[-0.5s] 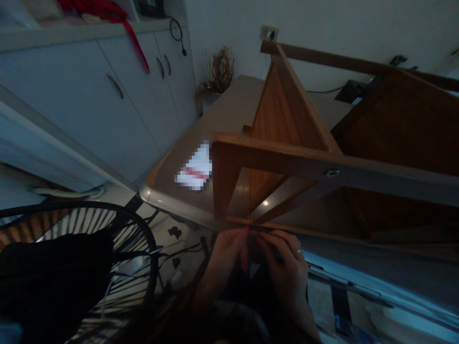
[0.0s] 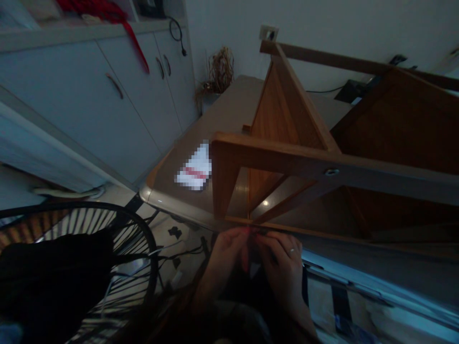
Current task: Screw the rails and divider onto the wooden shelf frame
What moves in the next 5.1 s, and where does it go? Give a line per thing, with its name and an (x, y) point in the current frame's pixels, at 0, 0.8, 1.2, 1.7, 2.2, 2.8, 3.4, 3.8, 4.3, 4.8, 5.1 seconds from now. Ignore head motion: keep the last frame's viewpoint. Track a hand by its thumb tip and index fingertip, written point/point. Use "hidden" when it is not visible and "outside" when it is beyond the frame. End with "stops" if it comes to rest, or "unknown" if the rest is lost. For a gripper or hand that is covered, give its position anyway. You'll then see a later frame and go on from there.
metal hex key: (260, 233) (258, 233) (258, 232) (257, 232) (257, 232) (258, 233) (256, 233) (255, 232) (248, 232) (247, 232) hidden
left hand: (248, 230)/(256, 238) (249, 229)/(257, 235) (251, 229)/(257, 235) (251, 229)/(256, 235) (251, 230)/(254, 235) (252, 230)/(254, 235) (252, 231)/(254, 242) (254, 231)/(252, 244) (231, 235)/(234, 238) (228, 229)/(230, 233) (239, 232)/(241, 236)
right hand: (262, 241)/(258, 240) (257, 240)/(255, 242) (256, 239)/(255, 242) (256, 238)/(254, 241) (254, 238)/(253, 240) (253, 238)/(252, 241) (250, 239)/(249, 243) (249, 238)/(246, 243) (245, 234)/(242, 241) (247, 239)/(251, 240) (248, 239)/(245, 231)

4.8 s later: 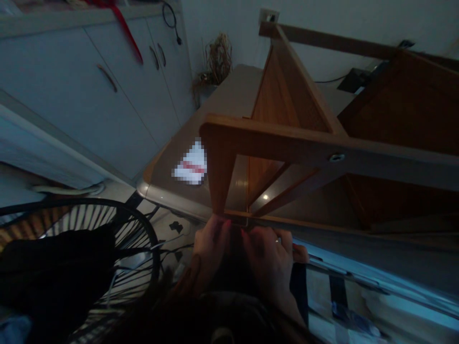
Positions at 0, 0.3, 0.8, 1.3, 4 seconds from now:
left hand: (227, 222)/(229, 227) (239, 225)/(240, 229) (224, 225)/(218, 222) (252, 209)/(233, 164) unknown
right hand: (246, 233)/(250, 234) (247, 233)/(244, 225) (252, 227)/(256, 220) (256, 226)/(262, 223) (248, 231)/(248, 236)

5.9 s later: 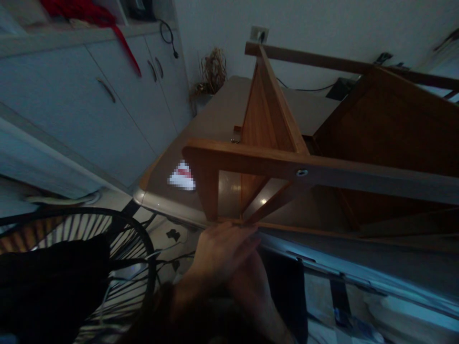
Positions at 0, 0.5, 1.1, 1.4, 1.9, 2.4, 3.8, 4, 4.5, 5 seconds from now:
left hand: (255, 243)/(255, 228) (251, 234)/(253, 232) (252, 237)/(256, 229) (236, 235)/(236, 242) (238, 227)/(242, 242) (243, 226)/(243, 243) (241, 228)/(245, 239) (239, 227)/(245, 240) (242, 225)/(250, 238) (242, 227)/(249, 237)
right hand: (240, 234)/(240, 247) (243, 238)/(234, 237) (247, 237)/(239, 244) (246, 232)/(238, 235) (243, 233)/(246, 237) (250, 231)/(247, 240) (256, 241)/(250, 240) (255, 243)/(249, 241) (254, 245)/(249, 245) (254, 246)/(247, 246)

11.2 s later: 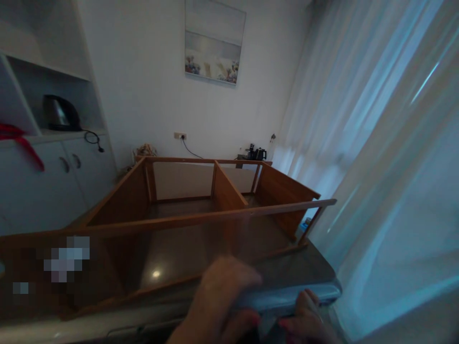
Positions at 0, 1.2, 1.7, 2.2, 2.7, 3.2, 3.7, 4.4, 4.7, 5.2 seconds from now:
left hand: (266, 330)/(264, 293) (242, 216)/(242, 193) (242, 217)/(243, 194) (244, 217)/(243, 194) (245, 215)/(242, 195) (247, 214)/(242, 193) stops

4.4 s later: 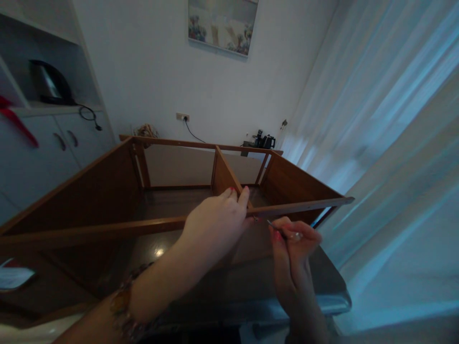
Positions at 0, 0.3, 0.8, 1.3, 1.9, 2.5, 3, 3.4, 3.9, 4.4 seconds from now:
metal hex key: (273, 226) (266, 233) (266, 230) (262, 226) (258, 227) (257, 231) (258, 231) (263, 228) (263, 234) (268, 231)
left hand: (249, 217)/(246, 189) (253, 217)/(246, 189) (253, 218)/(247, 189) (250, 217)/(246, 191) (253, 219)/(247, 189) (255, 217)/(248, 191) (258, 217)/(247, 191) (253, 217)/(246, 191) (250, 216)/(247, 190) (255, 218)/(247, 191)
right hand: (277, 235)/(278, 224) (276, 240)/(276, 235) (273, 239)/(272, 240) (268, 234)/(263, 232) (265, 231)/(258, 223) (255, 255)/(254, 253) (254, 258)/(249, 243) (270, 237)/(259, 236) (273, 242)/(272, 240) (269, 235)/(275, 249)

